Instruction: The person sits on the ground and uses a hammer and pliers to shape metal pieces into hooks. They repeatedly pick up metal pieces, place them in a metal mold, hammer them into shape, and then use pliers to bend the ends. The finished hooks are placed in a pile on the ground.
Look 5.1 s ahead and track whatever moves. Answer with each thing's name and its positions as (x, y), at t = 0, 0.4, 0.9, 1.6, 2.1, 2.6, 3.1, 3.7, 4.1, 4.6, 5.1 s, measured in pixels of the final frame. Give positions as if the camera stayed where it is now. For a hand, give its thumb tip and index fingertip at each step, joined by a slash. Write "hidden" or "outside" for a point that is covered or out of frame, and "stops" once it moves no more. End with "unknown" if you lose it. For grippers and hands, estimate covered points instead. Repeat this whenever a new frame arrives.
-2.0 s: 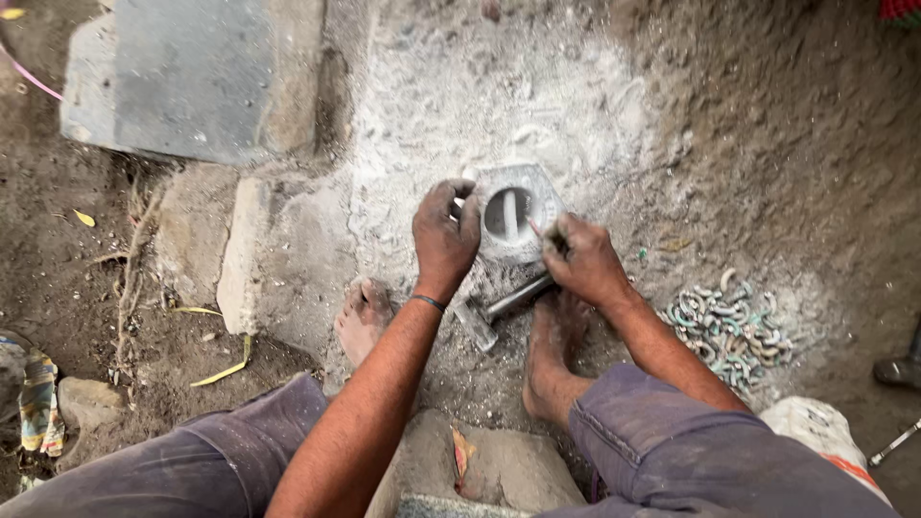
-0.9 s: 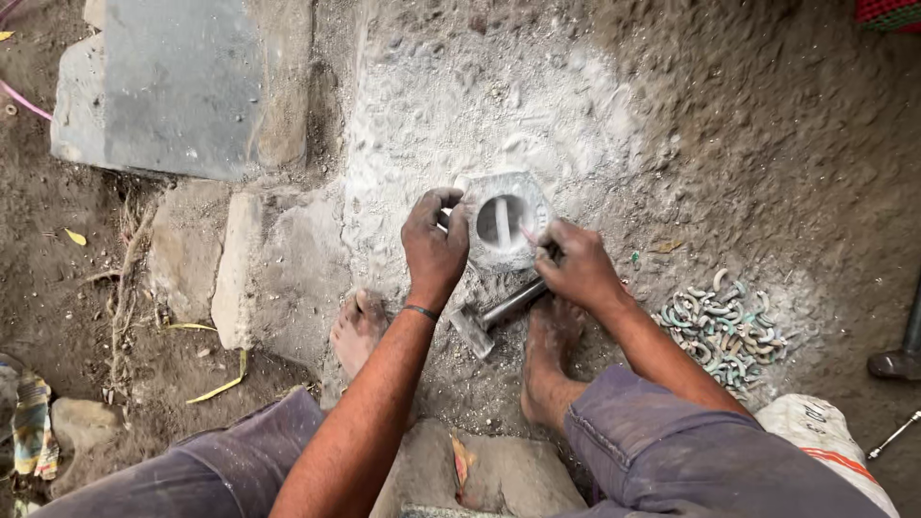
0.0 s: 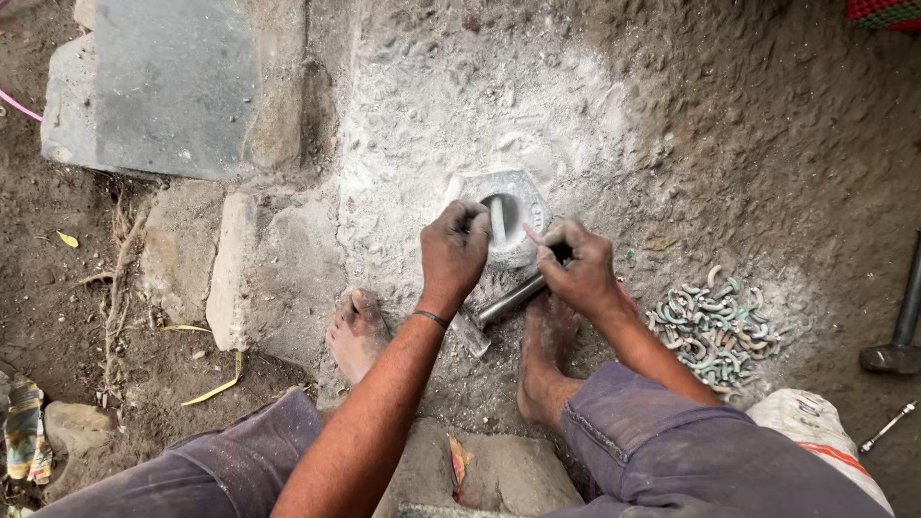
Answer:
small pinkish copper piece: (532, 235) (538, 246) (508, 228) (531, 260) hidden hidden hidden (440, 277) (471, 283) (468, 276) (457, 279)
dusty steel hammer: (492, 314) (492, 314) (492, 314) (492, 314) (492, 314) (492, 314) (492, 314) (492, 314) (528, 369) (538, 314) (516, 306)
red-handled pliers: (626, 296) (626, 296) (615, 270) (624, 312) (914, 493) outside (610, 454) (554, 460) stops
left hand: (484, 217)/(487, 217) (534, 251)/(539, 234) (506, 232)/(512, 216) (513, 248)/(541, 248) (501, 413)/(486, 378) (652, 432)/(663, 391) (511, 296)/(525, 277) (437, 280)/(434, 270) (453, 283)/(452, 275) (459, 285)/(455, 279) (455, 285)/(450, 250)
right hand: (539, 244)/(543, 248) (544, 251)/(551, 240) (571, 264)/(577, 259) (605, 315)/(615, 300) (884, 459)/(883, 413) outside (642, 439)/(635, 429) (552, 403)/(529, 358) (513, 383)/(523, 348) (515, 333)/(503, 342) (489, 321)/(493, 343)

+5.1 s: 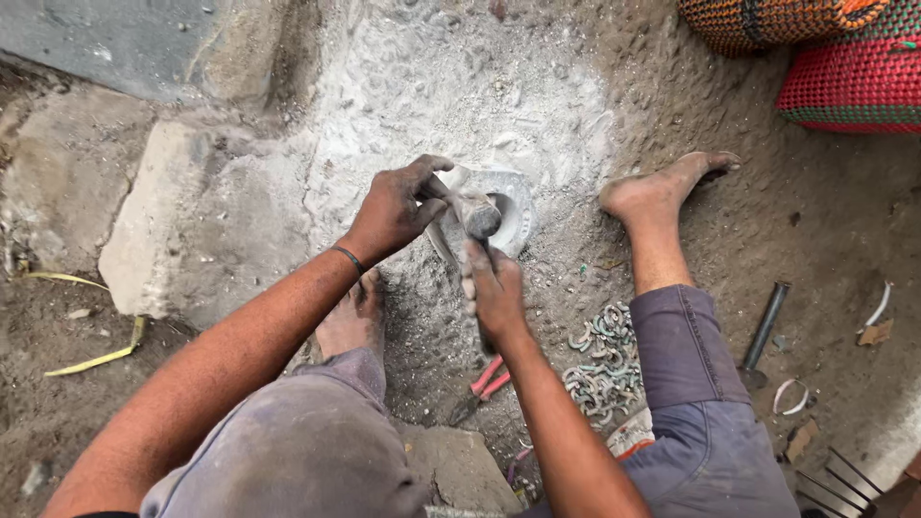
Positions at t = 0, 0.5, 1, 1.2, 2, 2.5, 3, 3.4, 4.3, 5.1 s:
small pinkish copper piece: (448, 199) (455, 208) (457, 203) (451, 200) (449, 206) (448, 203) (471, 251) (505, 234) (516, 235) (488, 247)
dusty steel hammer: (479, 243) (511, 251) (530, 252) (484, 242) (482, 244) (468, 282) (456, 287) stops
left hand: (444, 205)/(450, 168) (439, 206)/(442, 179) (442, 207)/(443, 186) (446, 205)/(449, 185) (440, 206)/(441, 194) (434, 203)/(434, 196) (465, 254)/(466, 249) (435, 237)/(439, 235) (433, 240)/(435, 243) (475, 252)/(488, 225)
right hand: (473, 244)/(464, 269) (508, 252)/(488, 277) (526, 259)/(500, 279) (482, 243)/(468, 272) (480, 246)/(467, 272) (457, 289)/(464, 308) (476, 258)/(473, 254) (507, 245)/(513, 240) (514, 251)/(518, 246) (482, 253)/(487, 245)

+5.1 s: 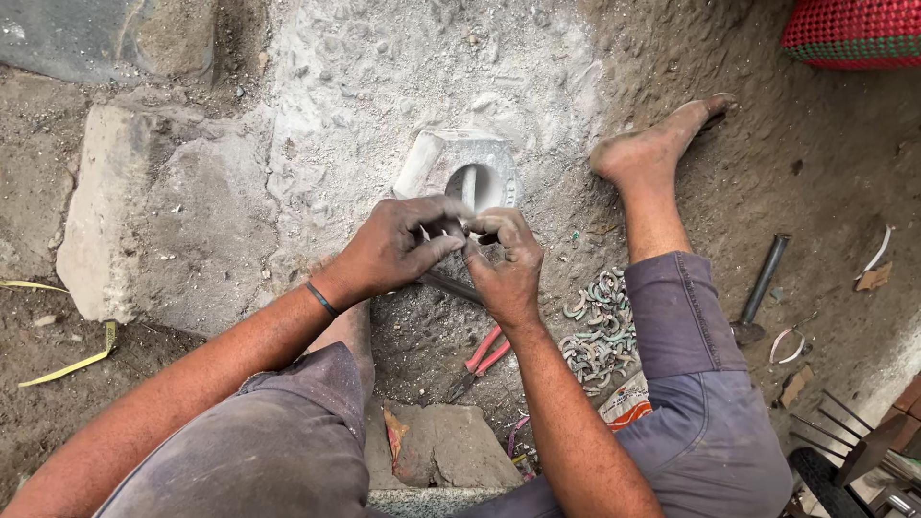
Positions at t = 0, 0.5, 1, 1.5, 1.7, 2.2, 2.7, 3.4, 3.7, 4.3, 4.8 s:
small pinkish copper piece: (469, 235) (483, 228) (503, 220) (499, 229) (497, 229) (485, 215) (497, 215) (458, 225) (461, 224) (463, 224) (475, 210)
left hand: (455, 243)/(468, 213) (426, 228)/(429, 214) (422, 222)/(424, 210) (414, 218)/(416, 213) (412, 219)/(415, 214) (411, 219)/(412, 214) (411, 218)/(413, 215) (450, 232)/(454, 213) (451, 238)/(454, 211) (427, 214)/(428, 198) (423, 217)/(424, 208)
right hand: (464, 238)/(469, 231) (478, 231)/(485, 221) (496, 226)/(498, 221) (498, 233)/(498, 221) (495, 232)/(500, 223) (501, 229)/(503, 224) (504, 233)/(507, 230) (468, 237)/(469, 230) (465, 231)/(470, 230) (470, 236)/(475, 239) (479, 235)/(485, 236)

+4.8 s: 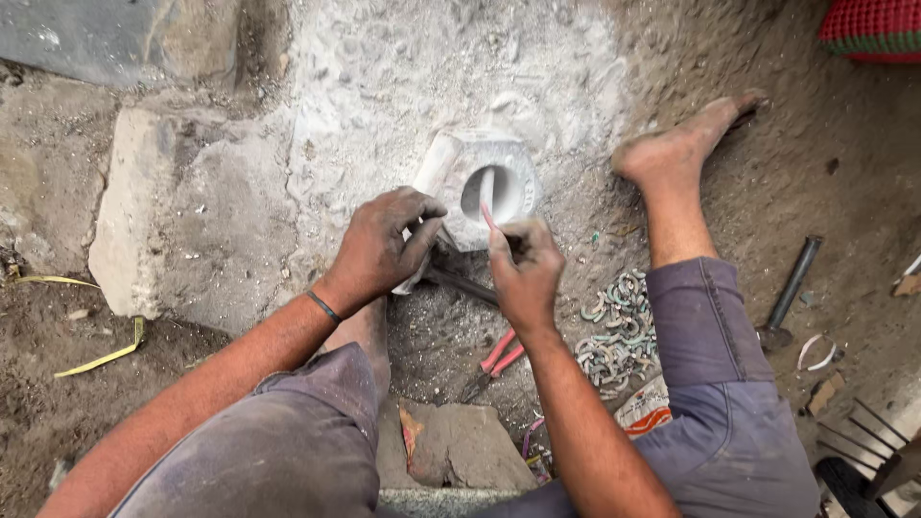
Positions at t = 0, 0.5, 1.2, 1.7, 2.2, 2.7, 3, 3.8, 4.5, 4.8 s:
small pinkish copper piece: (488, 219) (456, 243) (435, 207) (431, 200) (447, 216) (481, 234) (497, 246) (452, 231) (445, 204) (445, 202)
dusty steel hammer: (450, 281) (450, 281) (450, 281) (450, 281) (450, 281) (450, 281) (450, 281) (450, 281) (436, 307) (480, 281)
left hand: (433, 229)/(434, 220) (447, 253)/(453, 236) (430, 222)/(433, 212) (421, 213)/(424, 197) (437, 224)/(438, 212) (425, 205)/(425, 184) (429, 220)/(430, 206) (440, 231)/(437, 220) (433, 208)/(436, 196) (435, 208)/(441, 199)
right hand: (492, 245)/(497, 245) (464, 255)/(471, 255) (447, 274)/(454, 273) (446, 302)/(452, 269) (446, 272)/(450, 270) (494, 248)/(498, 247) (494, 250)/(500, 246) (467, 246)/(470, 238) (444, 324)/(452, 315) (471, 274)/(468, 282)

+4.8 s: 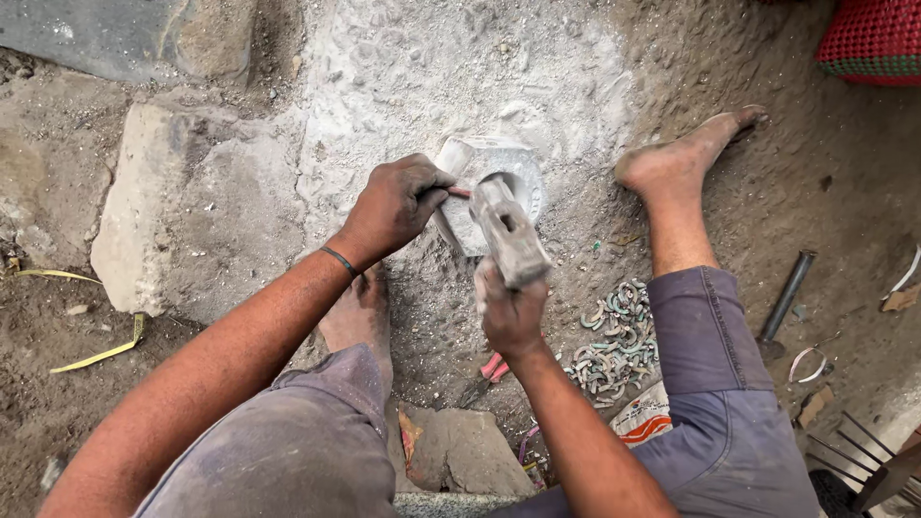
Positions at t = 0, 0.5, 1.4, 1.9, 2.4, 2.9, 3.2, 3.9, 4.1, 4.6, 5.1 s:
small pinkish copper piece: (458, 191) (456, 196) (456, 188) (452, 187) (462, 215) (483, 238) (510, 220) (506, 211) (510, 212) (528, 214) (511, 207)
dusty steel hammer: (509, 255) (500, 243) (502, 232) (501, 244) (456, 283) stops
left hand: (447, 196)/(454, 188) (444, 196)/(448, 188) (443, 191)/(438, 192) (433, 192)/(424, 199) (442, 216)/(448, 231) (468, 235)/(471, 254) (439, 207)/(439, 213) (437, 219)/(431, 220) (443, 227)/(433, 221) (431, 226)/(426, 225) (430, 226)/(423, 226)
right hand: (480, 264)/(476, 273) (484, 246)/(478, 265) (490, 235)/(480, 257) (479, 253)/(474, 275) (453, 286)/(466, 284) (487, 241)/(487, 236) (510, 231)/(513, 219) (517, 225)/(524, 223) (516, 224)/(524, 217) (528, 219)/(534, 213) (526, 216)/(525, 209)

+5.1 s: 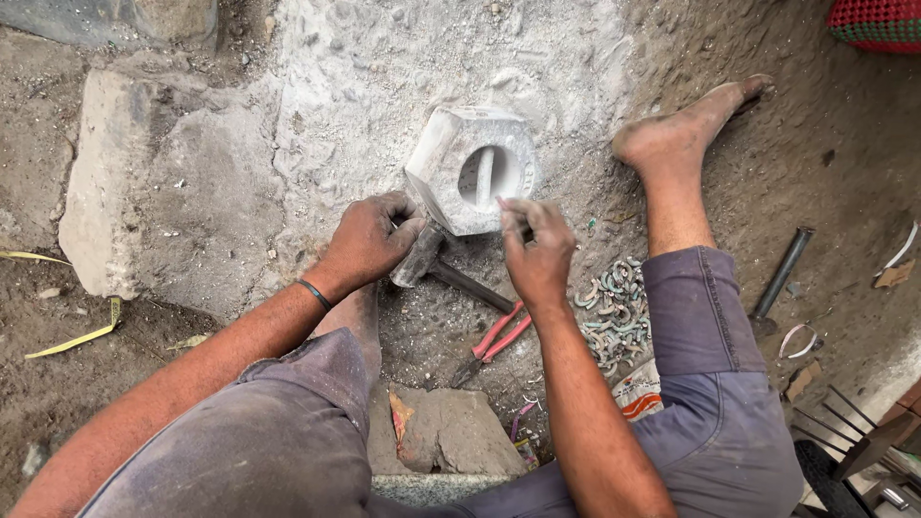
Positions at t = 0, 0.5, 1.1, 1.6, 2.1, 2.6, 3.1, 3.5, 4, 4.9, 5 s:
small pinkish copper piece: (502, 203) (520, 215) (513, 210) (466, 211) (414, 211) (417, 240) (659, 371) (641, 328) (643, 293) (613, 281) (606, 276)
red-handled pliers: (491, 344) (491, 344) (491, 344) (491, 344) (494, 348) (529, 430) outside (779, 479) (804, 467) (837, 492) (857, 507)
left hand: (420, 224)/(413, 224) (420, 227)/(413, 224) (425, 229)/(418, 228) (424, 212)/(430, 216) (410, 195)/(415, 205) (417, 235)/(415, 227) (650, 399)/(658, 350) (638, 338)/(639, 321) (637, 305)/(636, 289) (610, 290)/(616, 274) (603, 286)/(606, 271)
right hand: (517, 212)/(516, 205) (515, 213)/(520, 208) (511, 222)/(518, 224) (442, 286)/(451, 277) (487, 354)/(479, 335) (471, 361)/(483, 362) (590, 415)/(578, 395) (579, 355)/(563, 338) (586, 354)/(584, 342) (603, 353)/(599, 341) (611, 357)/(610, 341)

